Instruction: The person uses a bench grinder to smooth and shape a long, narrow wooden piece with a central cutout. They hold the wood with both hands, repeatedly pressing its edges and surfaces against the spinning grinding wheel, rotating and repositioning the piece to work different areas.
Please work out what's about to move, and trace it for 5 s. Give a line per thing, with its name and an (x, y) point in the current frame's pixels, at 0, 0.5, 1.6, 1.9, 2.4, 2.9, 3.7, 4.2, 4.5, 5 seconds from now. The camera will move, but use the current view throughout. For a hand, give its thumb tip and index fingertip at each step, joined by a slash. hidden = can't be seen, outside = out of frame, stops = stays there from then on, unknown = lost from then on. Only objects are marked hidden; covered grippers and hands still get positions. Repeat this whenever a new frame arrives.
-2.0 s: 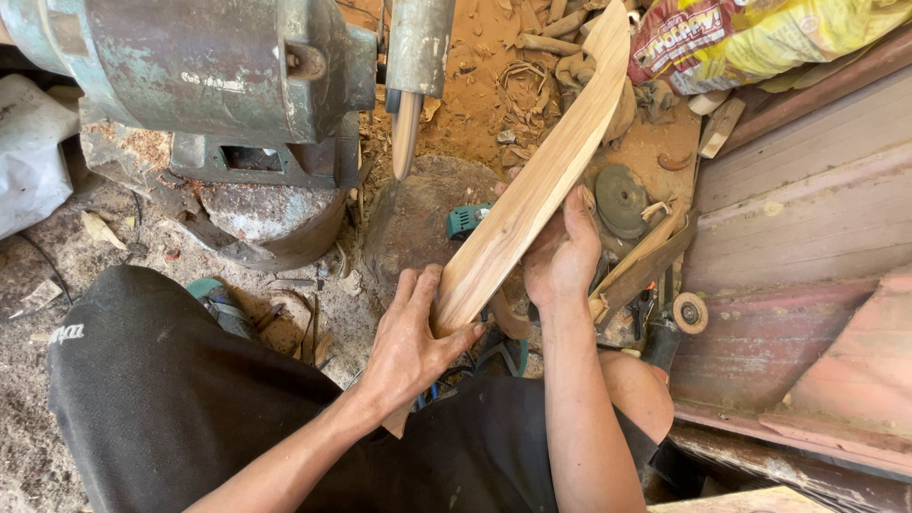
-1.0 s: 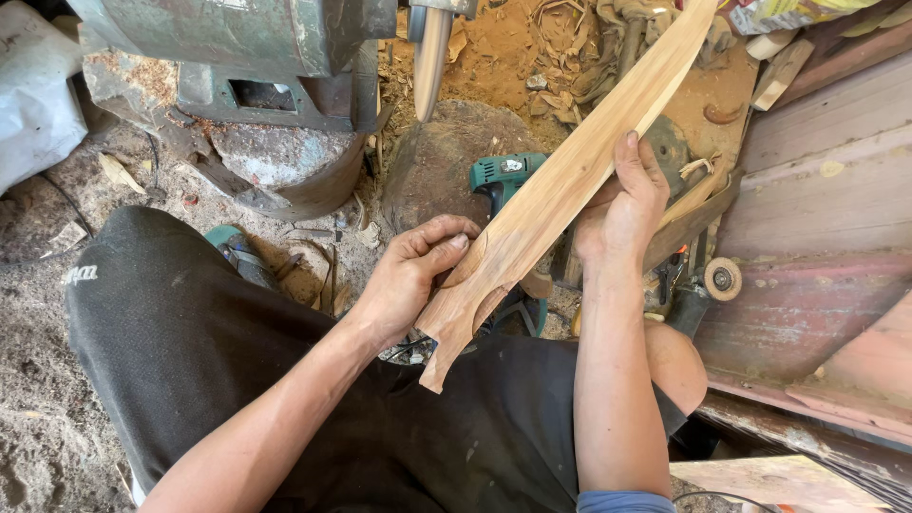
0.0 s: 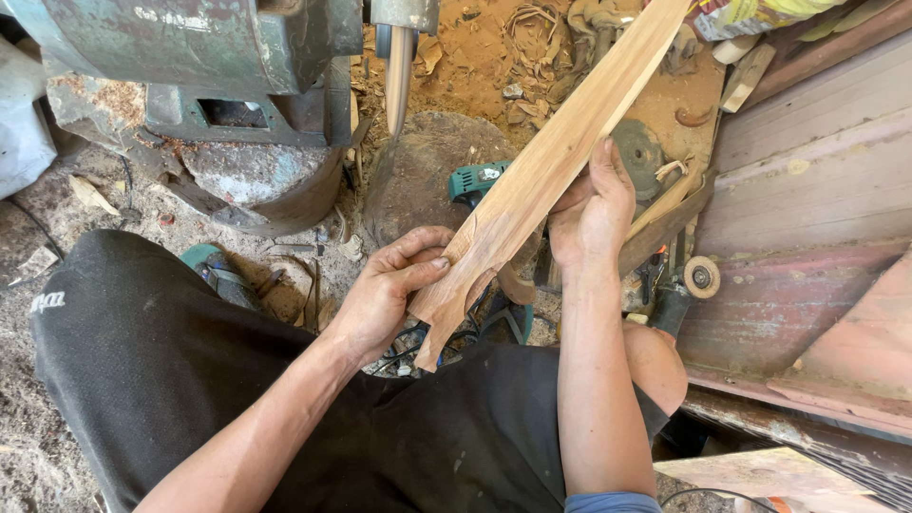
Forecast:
long narrow carved wooden piece: (556, 161) (491, 163) (430, 144) (431, 140) (429, 148) (418, 149) (433, 149) (428, 148) (423, 151) (414, 147)
left hand: (440, 264)/(458, 244) (486, 301)/(454, 255) (455, 167)/(455, 160) (455, 156)/(451, 147) (453, 163)/(451, 163) (445, 199)/(442, 198) (454, 268)/(415, 250) (457, 195)/(429, 177) (449, 189)/(446, 189) (445, 227)/(440, 221)
right hand: (611, 139)/(589, 122) (521, 129)/(506, 99) (448, 59)/(428, 57) (445, 56)/(426, 53) (443, 66)/(425, 70) (432, 93)/(423, 73) (462, 119)/(444, 96) (450, 79)/(435, 58) (440, 81)/(425, 72) (424, 103)/(418, 78)

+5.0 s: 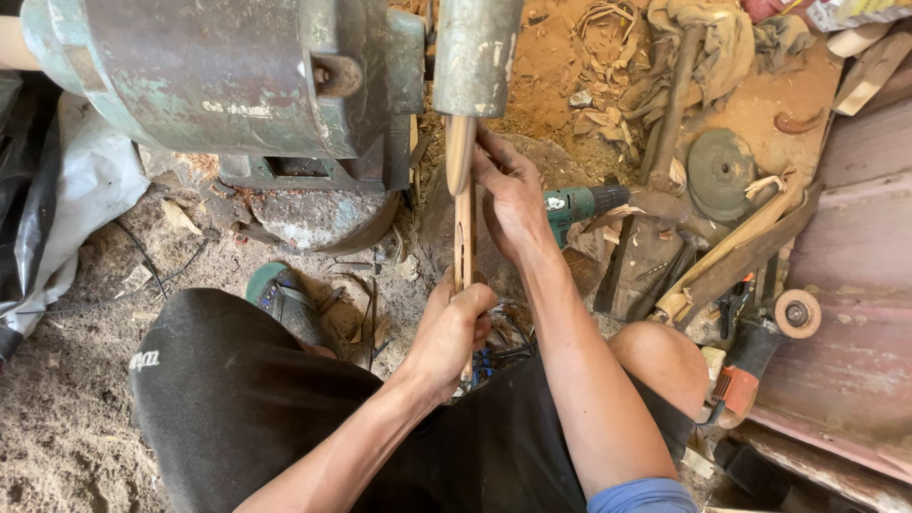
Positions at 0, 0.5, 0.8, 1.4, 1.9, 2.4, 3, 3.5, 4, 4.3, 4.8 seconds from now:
long narrow carved wooden piece: (463, 205) (457, 224) (455, 259) (460, 230) (505, 209) (529, 215) (542, 223) stops
left hand: (492, 297)/(487, 284) (481, 356)/(480, 338) (480, 403)/(476, 385) (487, 364)/(487, 335) (516, 328)/(470, 311) (493, 313)/(503, 309) (498, 299)/(512, 298) (502, 299)/(514, 299) (495, 295)/(509, 299) (494, 293)/(509, 297) (503, 301)/(517, 285)
right hand: (475, 156)/(469, 126) (465, 211)/(463, 176) (462, 255)/(459, 219) (469, 214)/(466, 179) (531, 183)/(507, 161) (561, 209)/(522, 180) (572, 222)/(538, 186) stops

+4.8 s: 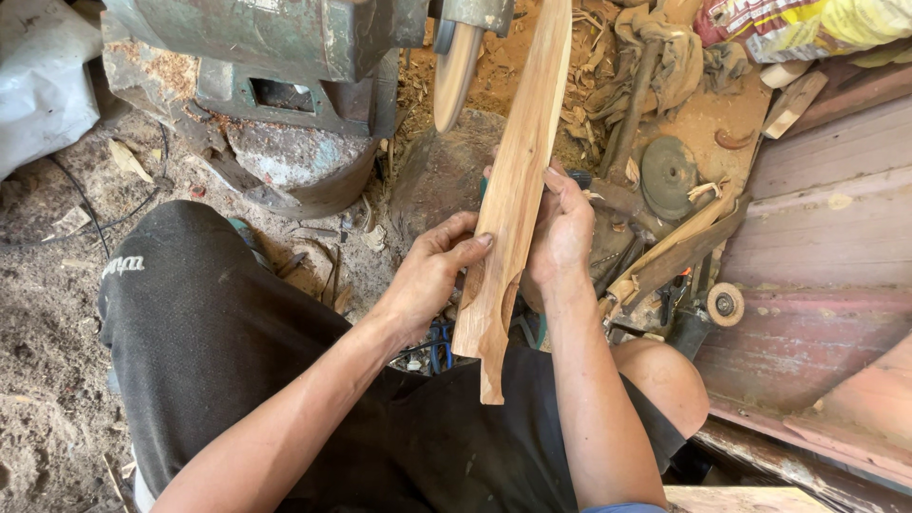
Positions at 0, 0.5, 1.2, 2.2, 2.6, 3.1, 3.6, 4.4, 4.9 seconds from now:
long narrow carved wooden piece: (523, 165) (530, 159) (538, 159) (535, 159) (572, 218) (628, 178) (604, 164) (582, 145) (579, 144)
left hand: (488, 239)/(500, 230) (488, 241)/(502, 223) (491, 241)/(494, 221) (488, 236)/(504, 230) (546, 225)/(550, 225) (510, 288)/(499, 249) (509, 310)/(520, 286) (506, 287)/(518, 264) (510, 287)/(522, 265)
right hand: (550, 170)/(521, 142) (532, 208)/(525, 156) (533, 209)/(531, 153) (535, 203)/(530, 151) (587, 162)/(572, 146) (694, 164)/(647, 117) (664, 136)/(609, 124) (561, 190)/(566, 138) (597, 156)/(568, 129)

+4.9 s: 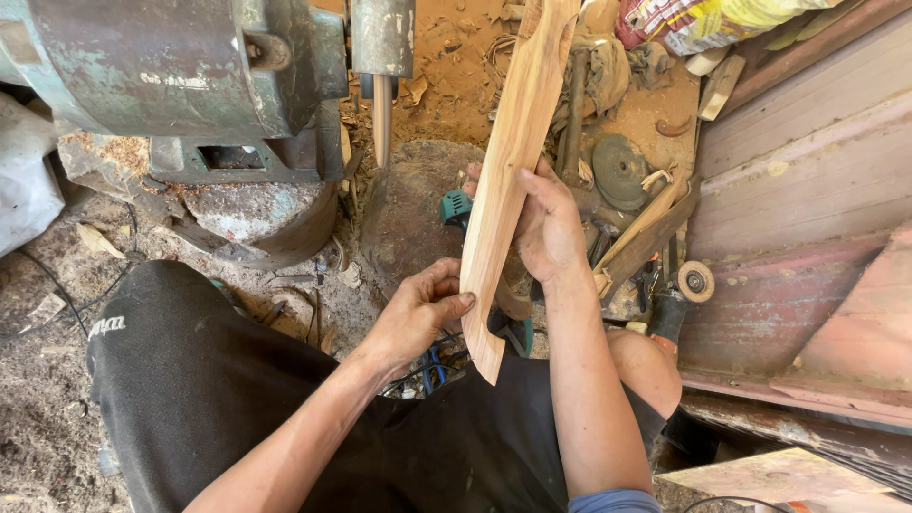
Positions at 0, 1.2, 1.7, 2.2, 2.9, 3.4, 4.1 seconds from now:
long narrow carved wooden piece: (512, 157) (416, 161) (409, 180) (409, 181) (402, 181) (410, 184) (424, 186)
left hand: (472, 299)/(482, 276) (432, 197)/(423, 190) (418, 181)/(413, 177) (420, 181)/(420, 175) (418, 205)/(409, 207) (425, 211)/(419, 213) (427, 169)/(419, 169)
right hand: (527, 166)/(500, 144) (452, 29)/(435, 23) (436, 37)/(417, 37) (423, 45)/(405, 44) (420, 71)/(402, 69) (418, 77)/(408, 72) (431, 86)/(421, 70)

